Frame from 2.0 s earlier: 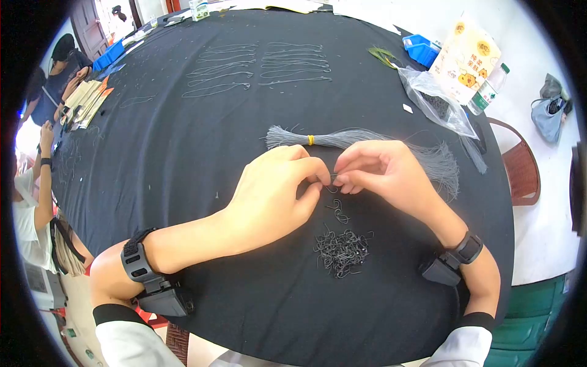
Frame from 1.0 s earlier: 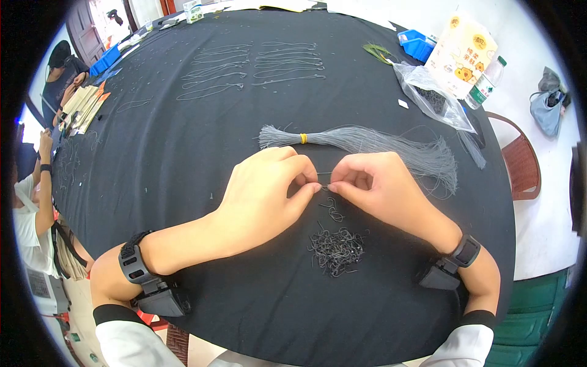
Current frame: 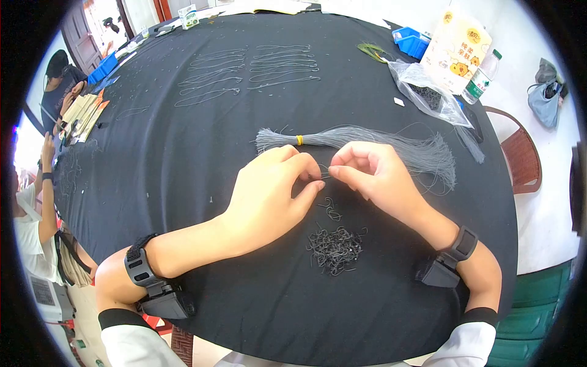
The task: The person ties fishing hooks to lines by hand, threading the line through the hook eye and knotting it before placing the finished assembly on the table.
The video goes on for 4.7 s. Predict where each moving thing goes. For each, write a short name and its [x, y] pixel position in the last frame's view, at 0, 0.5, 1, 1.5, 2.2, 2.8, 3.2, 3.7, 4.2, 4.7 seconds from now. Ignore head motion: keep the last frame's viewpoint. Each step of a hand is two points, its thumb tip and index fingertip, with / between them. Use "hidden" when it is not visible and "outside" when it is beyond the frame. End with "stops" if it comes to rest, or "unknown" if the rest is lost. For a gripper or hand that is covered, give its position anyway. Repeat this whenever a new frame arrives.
small dark fishing hook: [326, 173] [322, 177] [326, 179] [331, 181] [332, 184] [330, 187] [332, 192] stops
single gray fishing line: [325, 167] [322, 173] [325, 175] [331, 173] stops
left hand: [313, 183]/[310, 176] [309, 185]/[310, 175] [317, 189]/[315, 178] [316, 183]/[321, 176] [317, 189]/[319, 181] [314, 191]/[318, 183] [312, 191]/[323, 182] [316, 200]/[324, 188] [314, 194]/[324, 187] [315, 200]/[325, 186]
right hand: [332, 172]/[333, 173] [332, 176]/[333, 173] [331, 180]/[335, 173] [340, 181]/[341, 179] [345, 184]/[338, 182] [342, 188]/[339, 188] [339, 187]/[328, 191] [340, 193]/[334, 194] stops

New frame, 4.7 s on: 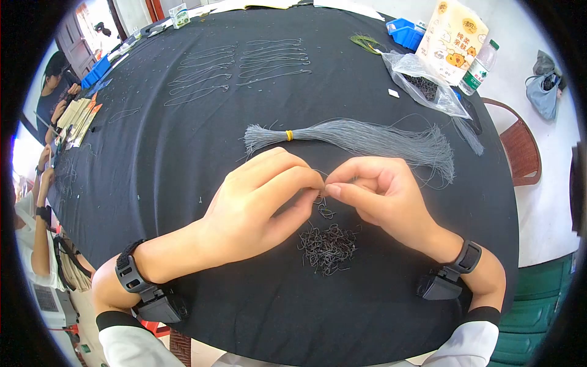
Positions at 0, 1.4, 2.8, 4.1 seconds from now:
small dark fishing hook: [324, 191] [301, 169] [370, 177] hidden
single gray fishing line: [322, 172] [302, 110] [264, 112] [259, 193]
left hand: [306, 197]/[315, 183] [269, 117]/[274, 116] [156, 49]/[178, 41] [255, 103]/[276, 115]
right hand: [332, 189]/[326, 192] [330, 176]/[322, 164] [381, 172]/[383, 165] [353, 201]/[357, 194]

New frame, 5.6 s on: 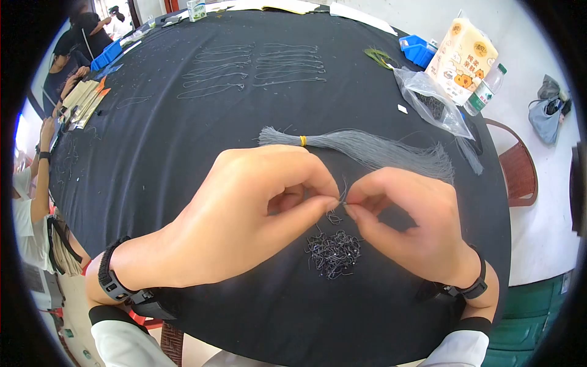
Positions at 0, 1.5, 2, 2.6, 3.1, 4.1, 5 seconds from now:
small dark fishing hook: [342, 203] [336, 210] [330, 212] [337, 217] [341, 208] [335, 211] [348, 221]
single gray fishing line: [344, 188] [334, 204] [331, 203] [332, 197] [311, 231] [337, 204] [335, 212]
left hand: [316, 207]/[317, 200] [319, 213]/[320, 206] [317, 219]/[316, 214] [321, 220]/[322, 217] [336, 209]/[336, 204] [308, 206]/[323, 196] [315, 220]/[331, 212]
right hand: [356, 212]/[362, 202] [340, 222]/[341, 209] [345, 222]/[347, 212] [347, 213]/[339, 208] [338, 220]/[324, 229] [349, 218]/[347, 212] [347, 211]/[338, 211]

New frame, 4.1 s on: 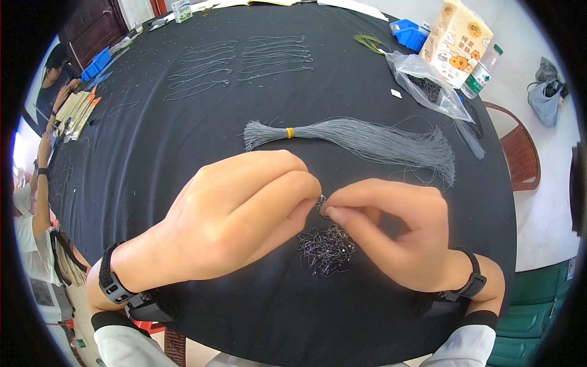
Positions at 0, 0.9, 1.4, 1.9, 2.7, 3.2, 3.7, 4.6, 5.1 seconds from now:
small dark fishing hook: [321, 206] [334, 217] [334, 204] [325, 199] [335, 217] [335, 223] [327, 205] [336, 216] [337, 216]
single gray fishing line: [323, 199] [320, 208] [319, 213] [320, 216] [328, 197] [324, 206] [320, 216] [337, 199] [336, 199]
left hand: [291, 203]/[305, 191] [299, 218]/[314, 209] [294, 198]/[307, 189] [296, 201]/[310, 191] [303, 215]/[317, 207] [302, 212]/[316, 206] [295, 197]/[307, 191] [305, 220]/[319, 209] [303, 215]/[319, 206]
right hand: [337, 213]/[334, 207] [334, 206]/[325, 206] [323, 226]/[306, 231] [332, 236]/[330, 225] [336, 198]/[329, 188] [326, 227]/[308, 237] [326, 223]/[311, 230] [361, 187]/[348, 179] [346, 187]/[342, 178]

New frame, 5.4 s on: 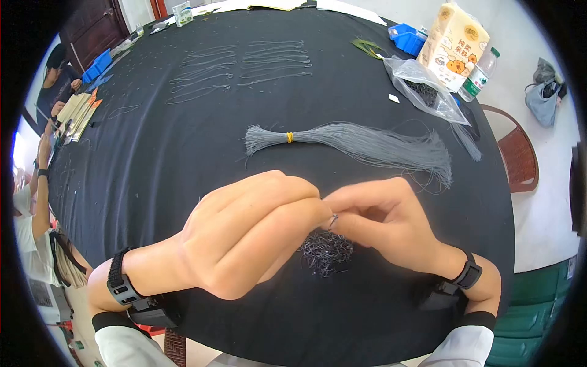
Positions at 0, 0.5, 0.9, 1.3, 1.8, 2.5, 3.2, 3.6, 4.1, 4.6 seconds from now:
small dark fishing hook: [334, 219] [330, 207] [336, 221] [332, 220] [330, 211] [339, 217] [329, 206] [334, 220] [331, 214] [333, 222]
single gray fishing line: [329, 211] [318, 228] [338, 204] hidden hidden [342, 199] [317, 228] [342, 207] [321, 222] hidden
right hand: [327, 218]/[311, 214] [319, 255]/[314, 242] [349, 195]/[345, 187] [325, 225]/[310, 227] [347, 238]/[340, 226] [354, 179]/[345, 173] [317, 256]/[311, 252] [353, 199]/[345, 185] [320, 237]/[307, 240] [344, 230]/[338, 218]

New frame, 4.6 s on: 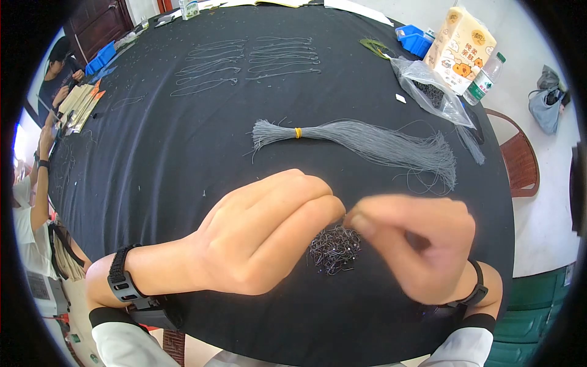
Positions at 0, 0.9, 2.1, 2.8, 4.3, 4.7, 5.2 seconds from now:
small dark fishing hook: [344, 218] [354, 222] [340, 178] [336, 176] [343, 186] [346, 189] [339, 200]
single gray fishing line: hidden hidden [308, 228] [305, 223] [334, 189] [355, 189] hidden
left hand: [313, 212]/[327, 205] [324, 212]/[333, 202] [310, 164]/[319, 158] [306, 158]/[319, 159] [324, 196]/[336, 179] [321, 198]/[330, 191] [323, 218]/[329, 201]
right hand: [355, 227]/[351, 214] [325, 226]/[312, 236] [320, 233]/[313, 225] [329, 231]/[324, 203] [360, 193]/[353, 190] [367, 193]/[356, 188] [349, 209]/[345, 201]

